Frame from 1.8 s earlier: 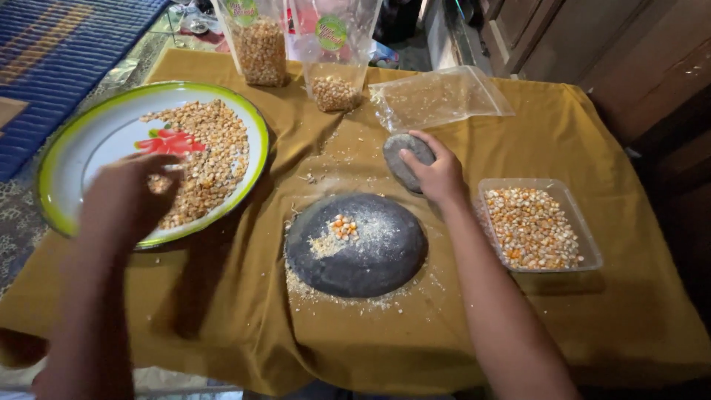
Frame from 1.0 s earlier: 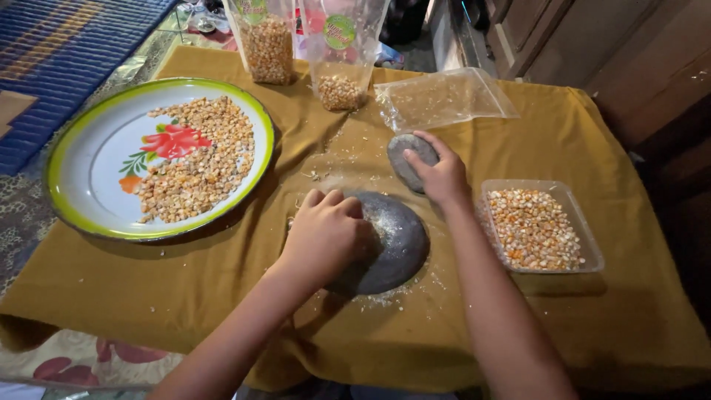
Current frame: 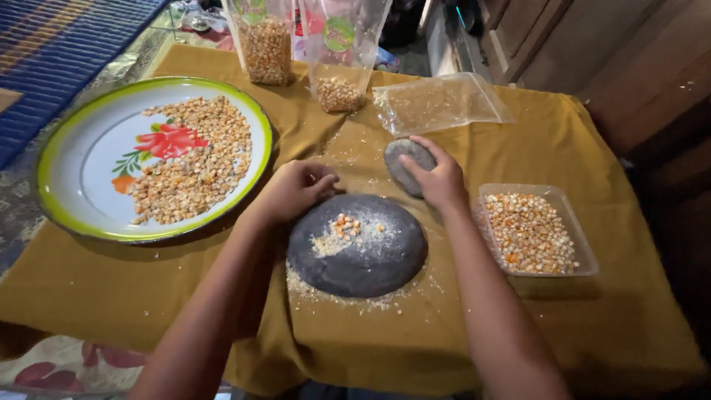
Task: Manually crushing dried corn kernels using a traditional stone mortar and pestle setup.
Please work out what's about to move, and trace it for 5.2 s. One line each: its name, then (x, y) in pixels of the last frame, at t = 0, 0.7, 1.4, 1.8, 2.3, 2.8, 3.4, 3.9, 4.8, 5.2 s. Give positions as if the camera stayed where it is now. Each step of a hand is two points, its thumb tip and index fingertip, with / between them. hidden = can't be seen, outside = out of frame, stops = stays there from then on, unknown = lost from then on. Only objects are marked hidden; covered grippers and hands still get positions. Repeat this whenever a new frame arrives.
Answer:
small grey oval pestle stone: (408, 166) (395, 218) (391, 211) (391, 207) (401, 210) (397, 202) (389, 204) (378, 203) (380, 197) (408, 146)
right hand: (400, 162)/(410, 139) (389, 223)/(382, 201) (377, 223)/(380, 205) (377, 213)/(388, 196) (393, 216)/(394, 192) (389, 210)/(390, 188) (383, 212)/(378, 186) (365, 208)/(369, 190) (371, 204)/(380, 184) (408, 133)/(414, 116)

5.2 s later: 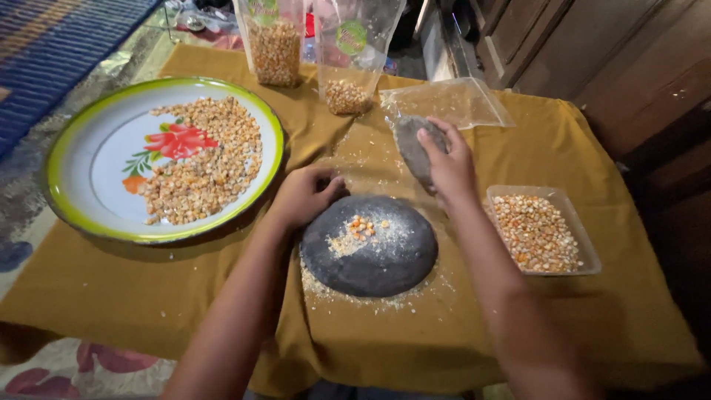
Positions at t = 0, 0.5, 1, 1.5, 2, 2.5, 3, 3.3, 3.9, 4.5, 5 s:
small grey oval pestle stone: (420, 149) (416, 160) (415, 161) (415, 162) (414, 164) (413, 164) (415, 165) (414, 164) (410, 166) (413, 168) (410, 212)
left hand: (347, 179)/(342, 187) (353, 189)/(352, 187) (382, 237)/(378, 232) (358, 229)/(362, 219) (156, 200)/(153, 195) (229, 226)/(241, 194) (371, 245)/(367, 238) (379, 251)/(382, 239) (333, 185)/(338, 184) stops
right hand: (421, 136)/(426, 119) (414, 150)/(423, 134) (412, 153)/(421, 136) (413, 154)/(421, 137) (415, 150)/(418, 139) (414, 151)/(417, 140) (412, 155)/(419, 139) (412, 158)/(420, 140) (400, 163)/(412, 138) (402, 167)/(417, 145) (402, 225)/(398, 187)

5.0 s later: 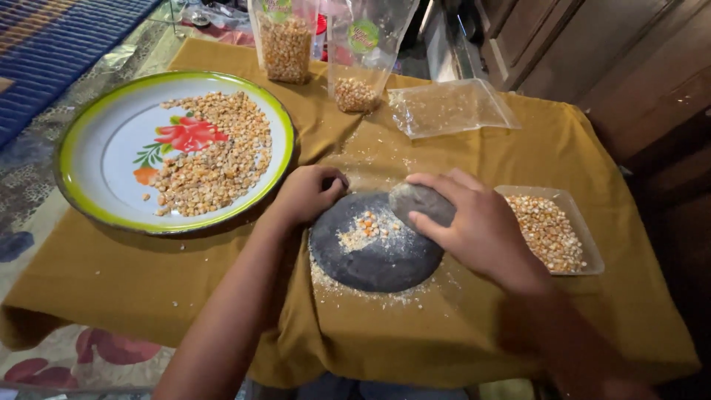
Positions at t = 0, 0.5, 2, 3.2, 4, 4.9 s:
small grey oval pestle stone: (422, 208) (421, 209) (411, 205) (404, 213) (421, 180) (428, 170)
left hand: (343, 182)/(349, 184) (343, 182)/(349, 184) (343, 183)/(347, 184) (344, 182)/(347, 183) (345, 183)/(348, 186) (369, 211)/(374, 205)
right hand: (414, 220)/(410, 183) (415, 218)/(409, 188) (405, 216)/(397, 188) (399, 224)/(391, 198) (413, 193)/(411, 157) (427, 154)/(426, 137)

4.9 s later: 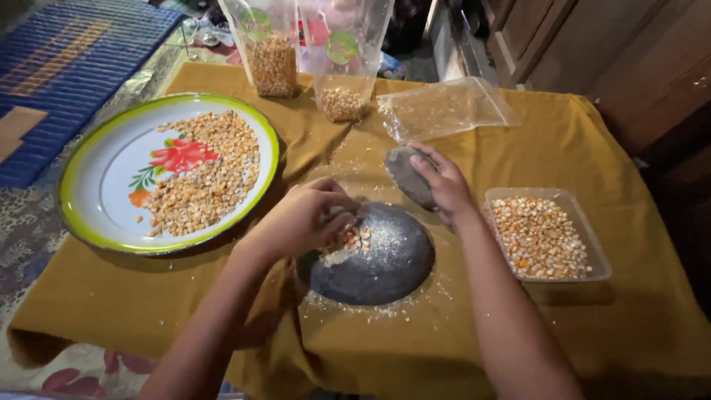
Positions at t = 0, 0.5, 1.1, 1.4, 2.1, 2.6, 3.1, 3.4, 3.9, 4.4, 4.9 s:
small grey oval pestle stone: (413, 177) (411, 178) (410, 177) (410, 178) (408, 178) (409, 178) (408, 180) (408, 179) (408, 179) (403, 183) (404, 229)
left hand: (349, 223)/(355, 216) (364, 244)/(358, 241) (368, 245)/(365, 238) (365, 242)/(364, 233) (182, 204)/(184, 204) (185, 209)/(196, 191) (357, 251)/(352, 250) (373, 254)/(363, 249) (350, 208)/(347, 213) (332, 193)/(332, 197) (333, 192)/(333, 197)
right hand: (410, 161)/(410, 143) (410, 159)/(406, 145) (412, 156)/(405, 144) (412, 155)/(406, 146) (410, 158)/(402, 149) (414, 157)/(405, 149) (413, 155)/(405, 147) (414, 154)/(404, 147) (408, 158)/(404, 145) (389, 183)/(397, 155) (395, 240)/(388, 204)

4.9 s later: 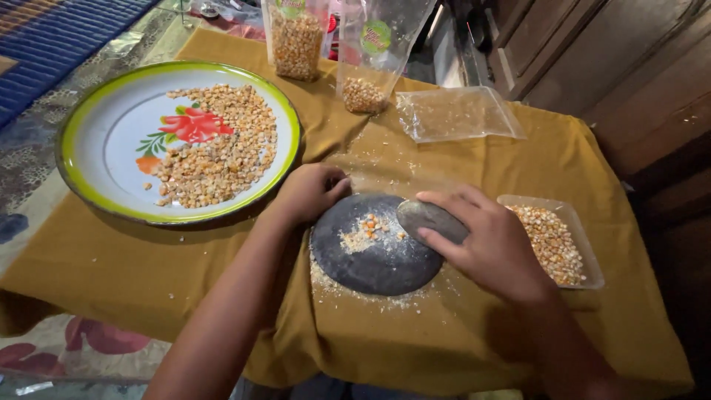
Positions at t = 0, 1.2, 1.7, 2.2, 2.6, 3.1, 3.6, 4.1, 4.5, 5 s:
small grey oval pestle stone: (431, 223) (414, 228) (415, 226) (424, 233) (420, 230) (419, 226) (412, 224) (410, 222) (413, 210) (419, 208)
right hand: (422, 234)/(418, 198) (406, 239)/(400, 209) (406, 237)/(399, 208) (416, 243)/(408, 214) (413, 239)/(407, 213) (411, 237)/(404, 211) (405, 232)/(394, 206) (404, 235)/(392, 208) (406, 216)/(396, 193) (410, 216)/(400, 189)

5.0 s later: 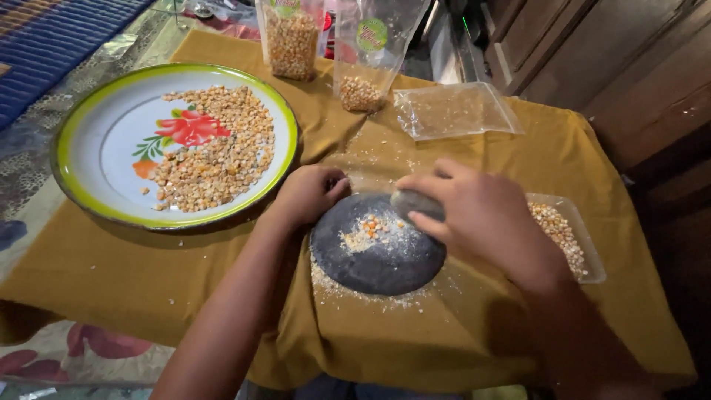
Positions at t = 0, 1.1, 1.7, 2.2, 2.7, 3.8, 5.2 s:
small grey oval pestle stone: (419, 207) (421, 220) (437, 216) (438, 166) (434, 170) stops
left hand: (349, 182)/(345, 191) (351, 182)/(348, 185) (351, 183)/(347, 187) (350, 184)/(348, 188) (380, 209)/(382, 210) (395, 222)/(393, 215) (227, 191)/(230, 184)
right hand: (411, 215)/(400, 188) (413, 230)/(404, 200) (430, 223)/(418, 190) (425, 160)/(437, 137) (429, 162)/(444, 146) (428, 164)/(439, 148) (430, 159)/(435, 150)

